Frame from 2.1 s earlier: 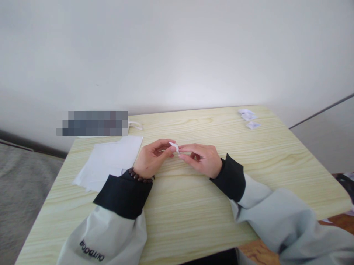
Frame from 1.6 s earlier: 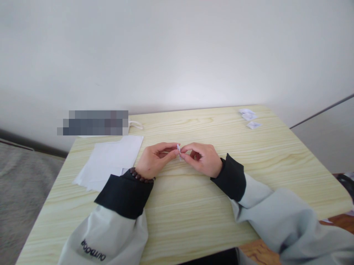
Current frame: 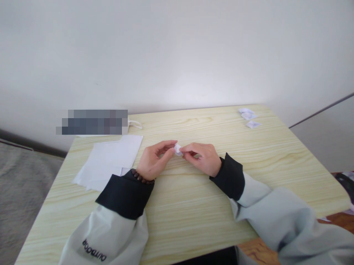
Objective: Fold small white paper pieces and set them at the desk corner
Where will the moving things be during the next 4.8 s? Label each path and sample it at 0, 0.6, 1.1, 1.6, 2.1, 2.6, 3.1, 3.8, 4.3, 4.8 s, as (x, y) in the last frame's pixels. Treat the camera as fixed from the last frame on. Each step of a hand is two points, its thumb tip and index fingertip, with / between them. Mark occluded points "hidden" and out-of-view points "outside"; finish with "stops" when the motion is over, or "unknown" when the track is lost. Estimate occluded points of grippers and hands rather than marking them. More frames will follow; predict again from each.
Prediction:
left hand: (177, 150)/(178, 143) (181, 152)/(177, 151) (180, 152)/(179, 152) (182, 155)/(180, 150) (181, 157)/(180, 155) (182, 158)/(180, 159) (181, 154)/(179, 149) (182, 155)/(179, 149) (181, 157)/(180, 154) (180, 155)/(179, 154)

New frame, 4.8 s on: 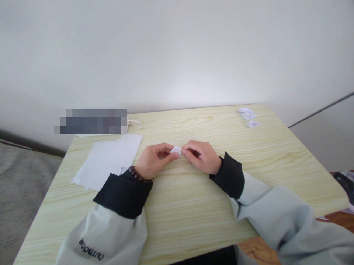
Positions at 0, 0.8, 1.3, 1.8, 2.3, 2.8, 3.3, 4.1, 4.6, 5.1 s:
small white folded paper boat: (176, 151) (179, 156) (179, 151) (178, 147) (179, 147) (179, 146) (180, 145) (177, 147) (177, 149) (179, 146)
left hand: (180, 155)/(179, 153) (179, 153)/(177, 153) (177, 147)/(175, 148) (173, 145)/(170, 143) (179, 153)/(175, 152) (177, 152)/(178, 150) (178, 149)/(175, 147) (179, 150)/(176, 144) (180, 151)/(176, 150) (178, 147)/(176, 145)
right hand: (183, 152)/(183, 157) (180, 153)/(181, 154) (182, 149)/(183, 150) (186, 145)/(185, 145) (186, 145)/(184, 145) (186, 146)/(185, 146) (189, 144)/(188, 145) (182, 150)/(183, 149) (182, 151)/(183, 150) (185, 146)/(183, 145)

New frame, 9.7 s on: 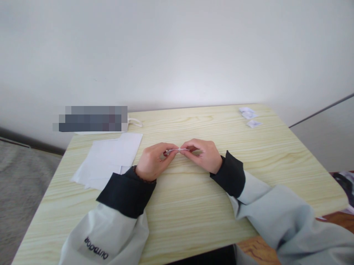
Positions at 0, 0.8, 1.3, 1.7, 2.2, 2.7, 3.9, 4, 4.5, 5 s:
left hand: (177, 152)/(178, 150) (178, 151)/(179, 150) (177, 151)/(178, 150) (176, 153)/(177, 151) (177, 152)/(178, 149) (177, 151)/(178, 150) (177, 151)/(178, 141) (178, 151)/(178, 142) (179, 153)/(179, 145) (177, 152)/(179, 151)
right hand: (182, 152)/(181, 152) (183, 151)/(182, 151) (183, 151)/(182, 152) (183, 153)/(182, 152) (185, 151)/(182, 152) (185, 149)/(182, 150) (189, 143)/(187, 143) (189, 144)/(186, 142) (184, 149)/(184, 149) (183, 152)/(183, 152)

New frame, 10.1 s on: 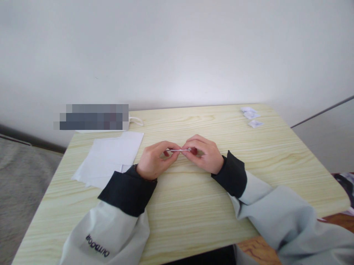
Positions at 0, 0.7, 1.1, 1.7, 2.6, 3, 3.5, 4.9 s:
right hand: (185, 152)/(183, 152) (184, 152)/(183, 152) (184, 153)/(183, 152) (185, 150)/(184, 151) (184, 150)/(182, 151) (185, 150)/(182, 150) (187, 149)/(184, 146) (192, 148)/(188, 147)

